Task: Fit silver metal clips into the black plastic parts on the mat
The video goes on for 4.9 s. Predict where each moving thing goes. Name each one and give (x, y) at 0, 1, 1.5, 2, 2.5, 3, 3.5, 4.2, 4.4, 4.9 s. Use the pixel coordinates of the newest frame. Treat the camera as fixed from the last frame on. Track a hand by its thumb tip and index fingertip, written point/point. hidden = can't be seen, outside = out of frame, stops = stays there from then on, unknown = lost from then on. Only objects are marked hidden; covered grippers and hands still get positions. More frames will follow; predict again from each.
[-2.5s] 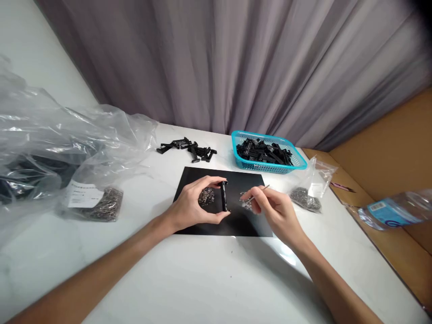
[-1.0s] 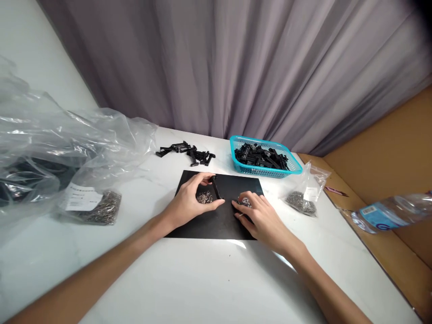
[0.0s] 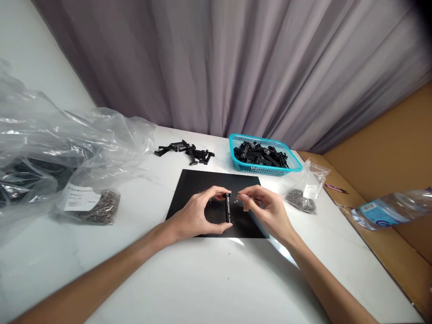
black plastic part: (227, 208) (230, 211) (229, 210) (230, 212) (230, 208) (229, 215) (228, 209) (227, 216) (229, 212) (227, 187)
thin metal hand tool: (254, 202) (240, 214) (238, 219) (241, 231) (247, 212) (251, 197) (247, 196) (241, 202) (244, 200) hidden
left hand: (228, 225)/(232, 195) (230, 227)/(231, 196) (228, 224)/(232, 194) (230, 230)/(235, 195) (228, 226)/(232, 194) (229, 231)/(234, 201) (227, 227)/(232, 196) (227, 232)/(232, 200) (228, 228)/(232, 198) (224, 209)/(221, 178)
right hand: (242, 197)/(240, 197) (236, 199)/(230, 198) (239, 200)/(231, 199) (244, 207)/(232, 198) (239, 194)/(235, 194) (233, 199)/(237, 201) (248, 192)/(244, 199) (239, 198)/(232, 202) (252, 189)/(241, 199) (232, 193)/(230, 191)

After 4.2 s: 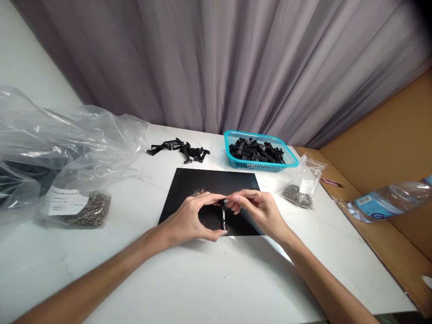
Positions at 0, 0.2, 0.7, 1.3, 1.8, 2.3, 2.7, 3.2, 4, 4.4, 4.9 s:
black plastic part: (223, 215) (224, 211) (222, 185) (235, 142) hidden hidden hidden hidden hidden hidden hidden
black plastic part: hidden hidden hidden hidden (179, 163) (198, 178) (198, 182) (206, 185) (211, 186) (214, 190) (214, 192)
left hand: (223, 231)/(228, 199) (223, 228)/(228, 197) (219, 208)/(216, 176) (194, 181)/(195, 180) (178, 171)/(178, 172) (206, 183)/(201, 170) (213, 192)/(202, 171) (211, 199)/(218, 173) (219, 191)/(220, 192) (214, 185)/(217, 191) (223, 204)/(220, 200)
right hand: (234, 197)/(227, 201) (247, 187)/(236, 197) (227, 191)/(225, 190) (231, 135)/(231, 139) (185, 167)/(180, 169) (206, 186)/(210, 181) (235, 212)/(227, 202) (230, 204)/(226, 206) (233, 201)/(229, 204) (234, 201)/(231, 204) (233, 201)/(233, 205)

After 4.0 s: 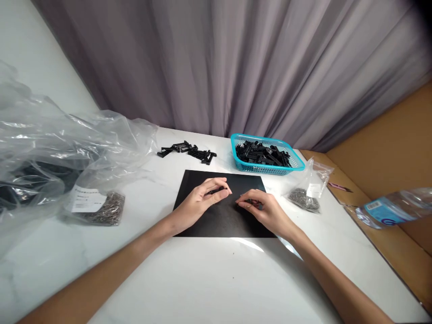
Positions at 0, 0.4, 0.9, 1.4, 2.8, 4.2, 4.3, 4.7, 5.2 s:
left hand: (228, 192)/(229, 193) (224, 186)/(226, 192) (232, 204)/(229, 201) (231, 205)/(226, 186) (233, 202)/(234, 198) (235, 203)/(235, 205) (236, 204)/(237, 206) (235, 203)/(236, 205) (236, 203)/(235, 203)

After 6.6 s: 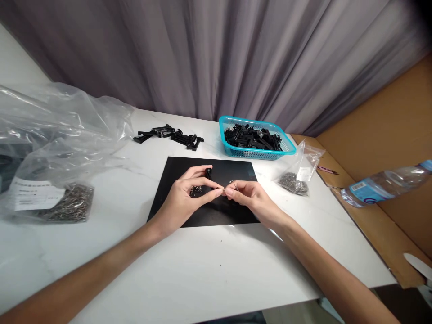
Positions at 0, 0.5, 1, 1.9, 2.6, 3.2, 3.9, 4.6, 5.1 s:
black plastic part: (209, 176) (204, 172) (208, 177) (214, 188) (219, 194) (222, 199) (222, 201) (219, 200) (219, 196)
thin metal hand tool: hidden hidden (235, 201) hidden hidden hidden hidden (237, 216) (248, 176)
left hand: (223, 191)/(222, 190) (219, 187)/(218, 186) (221, 187)/(222, 187) (222, 205)/(220, 172) (224, 214)/(223, 175) (227, 220)/(224, 180) (228, 219)/(222, 182) (229, 218)/(217, 185) (227, 216)/(213, 178)
right hand: (226, 190)/(227, 200) (229, 188)/(225, 191) (227, 192)/(218, 187) (231, 182)/(232, 184) (233, 183)/(232, 187) (231, 187)/(229, 189) (233, 188)/(227, 186) (230, 193)/(217, 184) (258, 168)/(242, 178)

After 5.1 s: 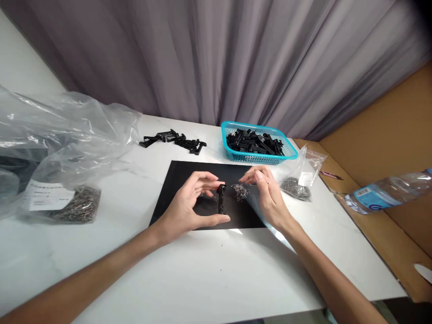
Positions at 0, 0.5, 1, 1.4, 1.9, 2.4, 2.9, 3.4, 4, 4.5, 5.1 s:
black plastic part: (221, 200) (223, 203) (222, 202) (216, 191) (209, 178) (214, 182) (224, 198) (226, 201) (226, 202) (226, 200) (228, 204)
thin metal hand tool: (250, 181) (245, 186) (242, 190) (240, 193) (254, 184) (249, 189) (244, 194) (239, 199) (236, 208) (243, 197) (250, 184)
left hand: (228, 220)/(216, 182) (227, 225)/(218, 183) (227, 224)/(221, 184) (220, 206)/(223, 198) (216, 195)/(216, 200) (221, 198)/(219, 195) (231, 220)/(217, 178) (234, 224)/(221, 185) (232, 224)/(218, 183) (229, 223)/(215, 179) (232, 227)/(220, 182)
right hand: (259, 172)/(244, 183) (241, 184)/(239, 189) (237, 187)/(236, 192) (239, 187)/(236, 195) (250, 177)/(243, 194) (228, 193)/(229, 198) (232, 188)/(230, 189) (233, 191)/(228, 195) (236, 193)/(227, 190) (236, 187)/(228, 186) (235, 187)/(234, 189)

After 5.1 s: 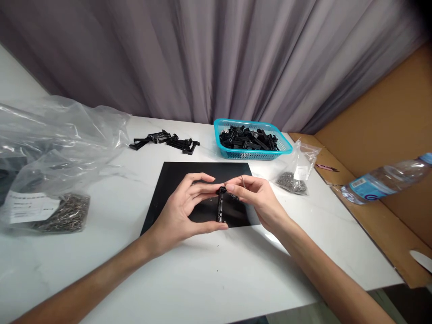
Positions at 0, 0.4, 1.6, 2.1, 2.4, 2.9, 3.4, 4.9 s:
black plastic part: (220, 205) (222, 216) (221, 214) (219, 213) (218, 216) (171, 155) (161, 159) (197, 188)
thin metal hand tool: (242, 183) hidden (237, 190) (232, 194) (231, 197) hidden hidden hidden
left hand: (225, 228)/(212, 183) (229, 239)/(217, 202) (229, 240)/(228, 201) (227, 238)/(227, 201) (226, 242)/(226, 203) (185, 164)/(181, 155) (174, 162)/(166, 158) (203, 207)/(202, 173)
right hand: (226, 187)/(227, 189) (225, 199)/(229, 195) (241, 181)/(235, 189) (234, 185)/(229, 193) (232, 189)/(225, 198) (231, 186)/(223, 192) (190, 230)/(182, 208) (211, 201)/(212, 201)

